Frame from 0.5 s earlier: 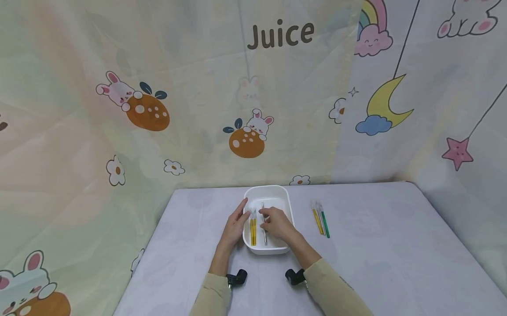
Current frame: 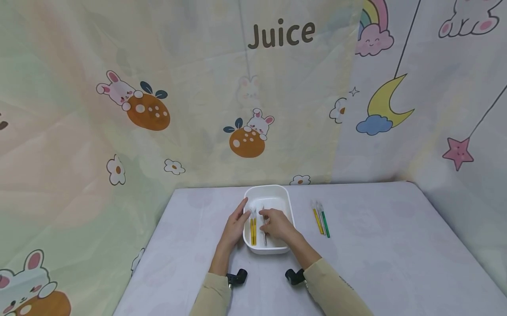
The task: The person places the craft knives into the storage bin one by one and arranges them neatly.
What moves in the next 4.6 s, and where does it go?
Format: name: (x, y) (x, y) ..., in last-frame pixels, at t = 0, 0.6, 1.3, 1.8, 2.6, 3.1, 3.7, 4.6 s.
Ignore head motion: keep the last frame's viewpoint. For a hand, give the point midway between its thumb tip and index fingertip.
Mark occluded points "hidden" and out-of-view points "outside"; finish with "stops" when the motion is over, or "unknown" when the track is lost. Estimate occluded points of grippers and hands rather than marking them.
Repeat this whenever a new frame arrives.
right hand: (261, 223) (259, 226) (258, 229) (258, 230) (260, 218) (262, 209) (274, 203) (296, 198)

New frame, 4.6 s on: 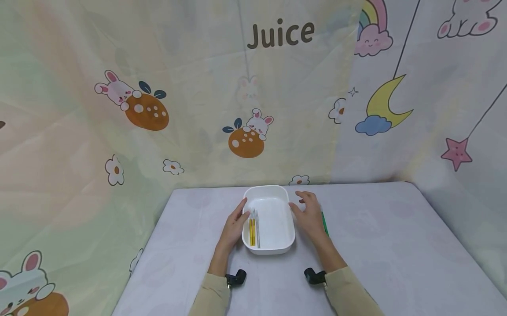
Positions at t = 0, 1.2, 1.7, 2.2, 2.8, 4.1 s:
right hand: (295, 198) (309, 202) (310, 205) (309, 207) (308, 212) (304, 215)

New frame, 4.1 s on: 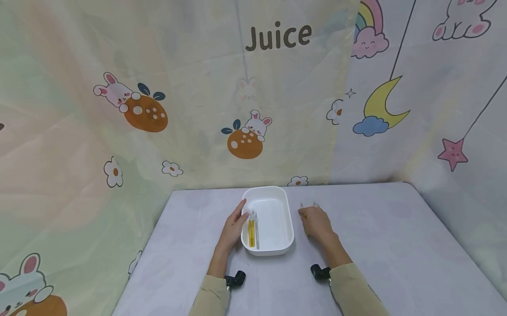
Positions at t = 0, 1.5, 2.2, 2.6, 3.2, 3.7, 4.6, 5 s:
gold craft knife: (305, 219) (305, 219) (303, 216) (304, 214) (302, 211) (299, 206) (293, 205) (292, 203)
right hand: (303, 215) (303, 213) (302, 210) (302, 208) (302, 206) (298, 203) (291, 201) (290, 199)

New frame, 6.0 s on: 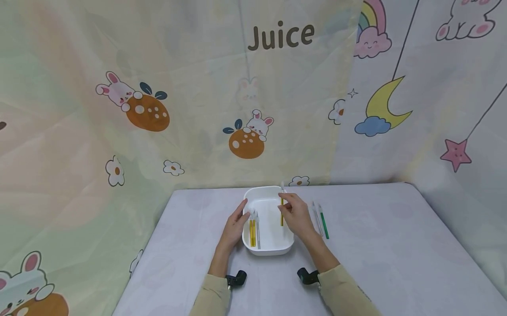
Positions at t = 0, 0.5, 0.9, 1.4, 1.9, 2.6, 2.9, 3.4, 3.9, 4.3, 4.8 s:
gold craft knife: (282, 205) (277, 205) (273, 206) (268, 207) (267, 209) (264, 212) (264, 212) (264, 214) (262, 218) (262, 223) (261, 228)
right hand: (279, 201) (275, 202) (271, 202) (266, 203) (264, 205) (262, 208) (262, 209) (262, 211) (261, 215) (259, 220) (257, 226)

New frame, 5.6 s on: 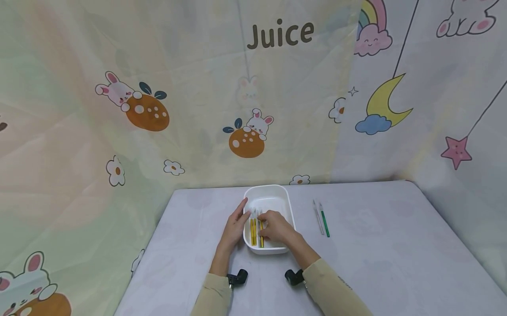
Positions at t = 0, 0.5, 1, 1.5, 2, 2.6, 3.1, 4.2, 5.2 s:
right hand: (259, 228) (258, 229) (258, 228) (258, 226) (260, 215) (264, 205) (268, 201) (285, 197) (303, 196)

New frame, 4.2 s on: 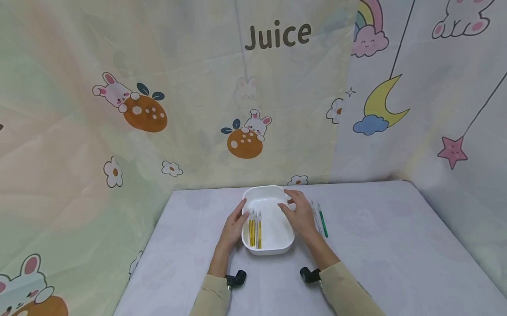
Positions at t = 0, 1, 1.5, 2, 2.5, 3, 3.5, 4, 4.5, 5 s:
right hand: (283, 198) (301, 197) (309, 200) (311, 204) (312, 207) (312, 210) (309, 215) stops

